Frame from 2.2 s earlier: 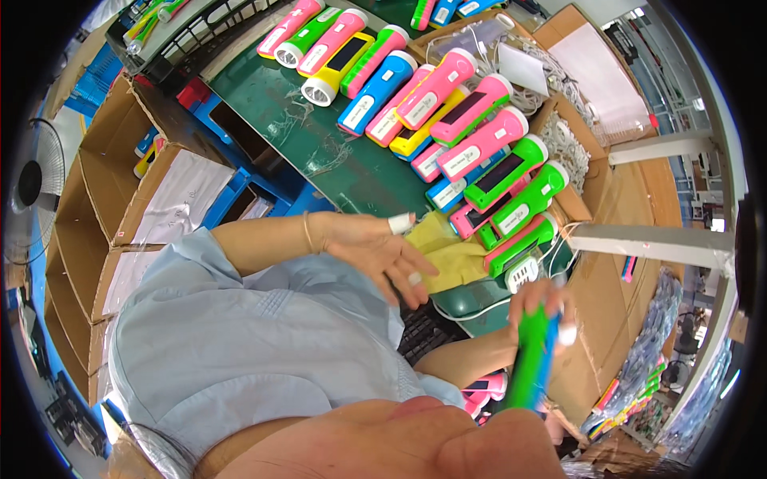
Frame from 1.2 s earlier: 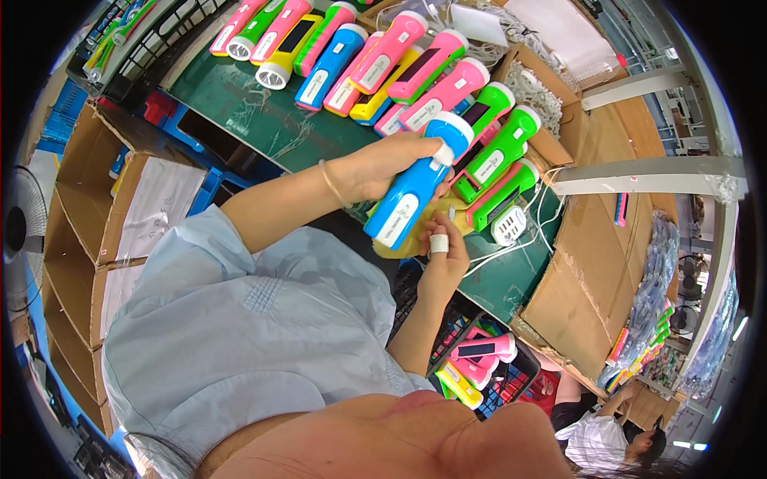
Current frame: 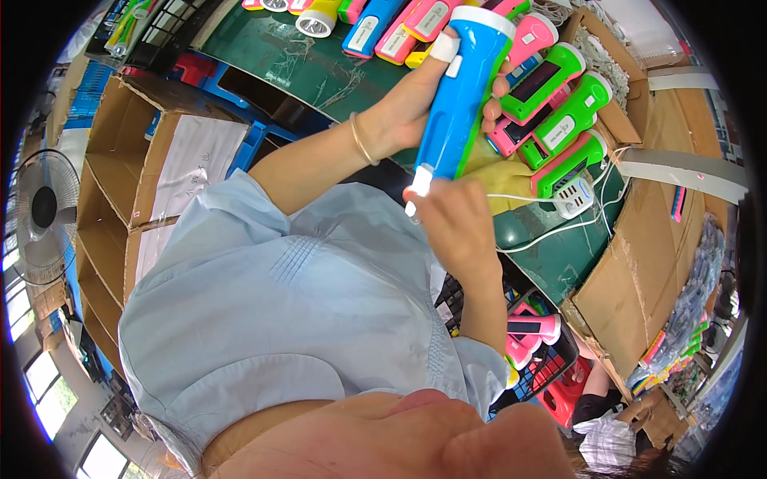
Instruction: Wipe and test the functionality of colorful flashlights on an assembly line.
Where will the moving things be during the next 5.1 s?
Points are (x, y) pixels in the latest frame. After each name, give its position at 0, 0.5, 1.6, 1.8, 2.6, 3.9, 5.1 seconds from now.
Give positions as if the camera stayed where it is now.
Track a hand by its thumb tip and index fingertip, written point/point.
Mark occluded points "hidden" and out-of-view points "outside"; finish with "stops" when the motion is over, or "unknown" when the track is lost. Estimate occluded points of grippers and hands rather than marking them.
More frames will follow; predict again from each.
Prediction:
blue and green flashlight: (461, 102) (469, 110) (472, 138) (467, 138) (465, 132) hidden hidden
green and pink flashlight: hidden hidden hidden hidden hidden outside (470, 141)
white USB charging cable: (527, 244) (526, 246) (488, 242) (487, 243) (484, 240) (562, 240) (540, 237)
left hand: (434, 27)/(505, 69) (483, 88)/(495, 88) (483, 161)/(488, 89) (484, 171)/(489, 99) (468, 161)/(467, 104) outside (496, 121)/(502, 141)
right hand: (419, 214)/(412, 192) (461, 154)/(481, 139) (514, 172)/(499, 177) (505, 157)/(494, 169) (493, 148)/(490, 161) (512, 185)/(504, 174) (496, 186)/(495, 172)

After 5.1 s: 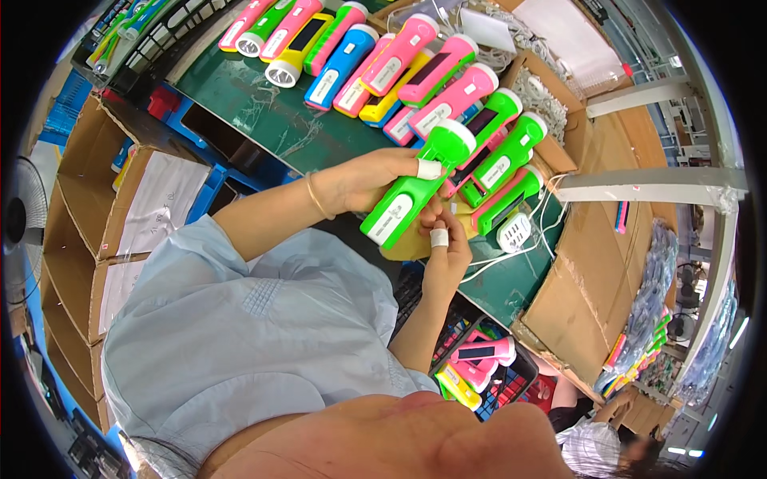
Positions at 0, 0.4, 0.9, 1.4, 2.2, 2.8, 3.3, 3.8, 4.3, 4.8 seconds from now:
green and pink flashlight: (416, 186) (393, 188) (385, 208) (386, 208) (418, 197) (427, 179) (422, 215) (407, 243) (412, 213) (430, 185)
white USB charging cable: (485, 267) (477, 273) (477, 273) (477, 273) (449, 282) (495, 264) (444, 280) (443, 279) (446, 280) (491, 261)
left hand: (439, 166)/(445, 184) (416, 176)/(421, 180) (402, 217)/(408, 214) (402, 208)/(410, 208) (442, 212)/(455, 176) (454, 155)/(455, 171) (454, 198)/(458, 202) (432, 259)/(433, 243) (443, 218)/(447, 202) (451, 163)/(457, 167)
right hand: (441, 224)/(440, 211) (573, 177)/(571, 161) (525, 103)/(521, 93) (551, 109)/(547, 102) (449, 201)/(445, 187) (456, 225)/(456, 220) (500, 190)/(479, 182) (454, 195)/(437, 190) (478, 184)/(481, 173) (459, 227)/(452, 212)

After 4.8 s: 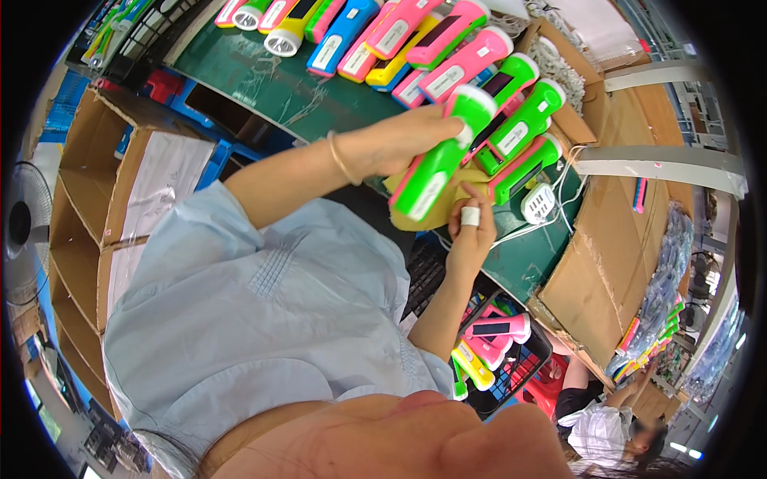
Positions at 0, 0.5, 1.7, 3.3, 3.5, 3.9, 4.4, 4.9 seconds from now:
green and pink flashlight: (441, 156) (445, 57) (414, 118) hidden hidden hidden hidden hidden
white USB charging cable: (506, 237) (457, 253) (492, 247) (471, 264) (458, 265) (517, 242) (516, 239) (518, 245)
left hand: (464, 132)/(470, 137) (488, 52)/(455, 13) (417, 71)/(444, 96) unknown
right hand: (473, 200)/(465, 185) (485, 189)/(490, 177) (424, 172)/(432, 157) (530, 219)/(536, 202) (502, 199)/(511, 182) (481, 189)/(484, 176) (481, 189)/(482, 178) unknown

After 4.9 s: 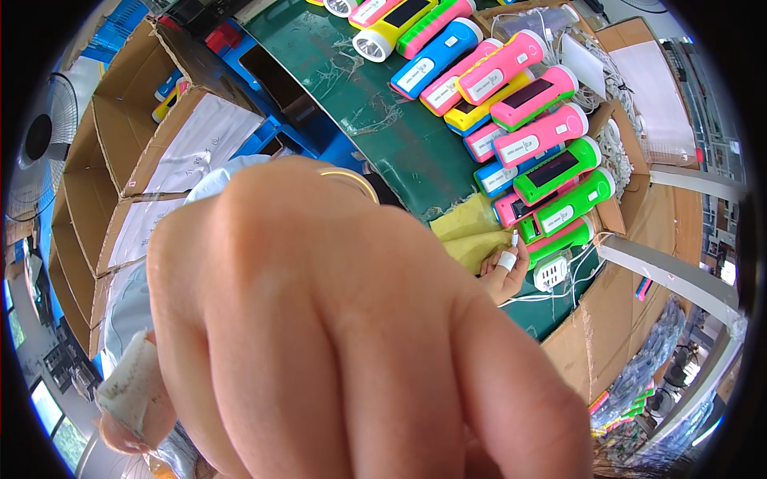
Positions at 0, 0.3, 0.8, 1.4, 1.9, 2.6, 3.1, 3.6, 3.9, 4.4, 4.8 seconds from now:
green and blue flashlight: hidden hidden hidden outside (472, 214) (450, 222) (470, 201) (199, 193) (100, 206) hidden hidden
white USB charging cable: (527, 300) (527, 304) (528, 310) (529, 314) (474, 295) (523, 300) (507, 294) (523, 298) (519, 295) (517, 304) (531, 307)
left hand: (287, 49)/(337, 218) outside/(366, 139) outside outside (465, 215)/(471, 229) (488, 246)/(494, 230) (517, 180)/(516, 205) unknown

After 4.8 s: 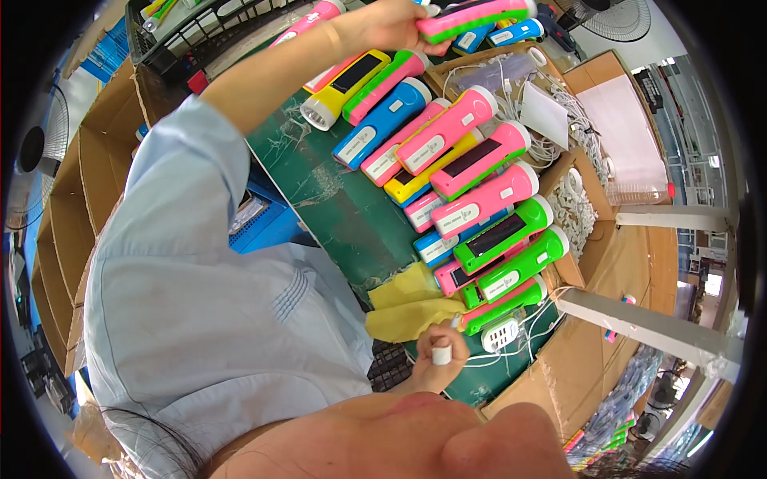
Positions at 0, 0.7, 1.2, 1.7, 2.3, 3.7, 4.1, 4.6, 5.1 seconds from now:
green and pink flashlight: (475, 17) (414, 312) (392, 298) (396, 270) (386, 258) (432, 282) (443, 273) (464, 192) (428, 259)
white USB charging cable: (483, 364) (422, 363) (442, 362) (442, 362) (442, 362) (471, 358) (472, 357) (412, 363) (471, 374)
left hand: (434, 18)/(446, 27) (388, 278)/(387, 316) (385, 336)/(418, 300) (392, 303)/(418, 273) (407, 277)/(426, 245) (467, 267)/(467, 279) (468, 262)/(478, 254) (495, 188)/(492, 151) (450, 218)/(482, 237)
right hand: (443, 334)/(433, 324) (461, 344)/(491, 300) (545, 287)/(545, 271) (571, 222)/(574, 219) (609, 250)/(609, 245) (440, 314)/(447, 304) (444, 319)/(440, 305) (459, 309)/(467, 300) (390, 326)/(397, 314)

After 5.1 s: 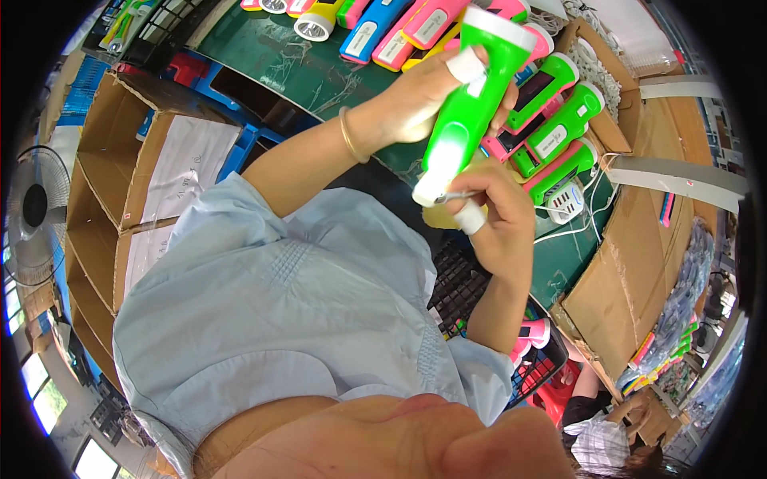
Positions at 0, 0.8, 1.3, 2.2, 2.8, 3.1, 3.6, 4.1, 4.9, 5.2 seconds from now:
green and pink flashlight: (471, 105) (471, 113) (460, 126) (433, 113) (546, 230) (583, 216) (609, 217) (696, 258) (696, 258) hidden
blue and yellow flashlight: hidden hidden hidden hidden hidden hidden hidden outside (551, 243) (471, 169)
white USB charging cable: (554, 235) (528, 249) (475, 241) (482, 262) (560, 262) (568, 260) (510, 252) (517, 262) (550, 253) (567, 249)
left hand: (480, 45)/(519, 81) (477, 88)/(491, 90) (475, 152)/(483, 75) (479, 96)/(472, 72) (549, 116)/(552, 148) (560, 103)/(576, 138) (586, 106)/(578, 111) outside (461, 157)/(491, 185) (507, 164)/(504, 170)
right hand: (449, 199)/(455, 178) (474, 173)/(474, 157) (503, 184)/(489, 189) (544, 201)/(552, 173) (516, 191)/(505, 166) (531, 197)/(538, 186) (599, 234)/(589, 213) (603, 202)/(601, 190) (586, 191)/(580, 175) (522, 175)/(539, 157)

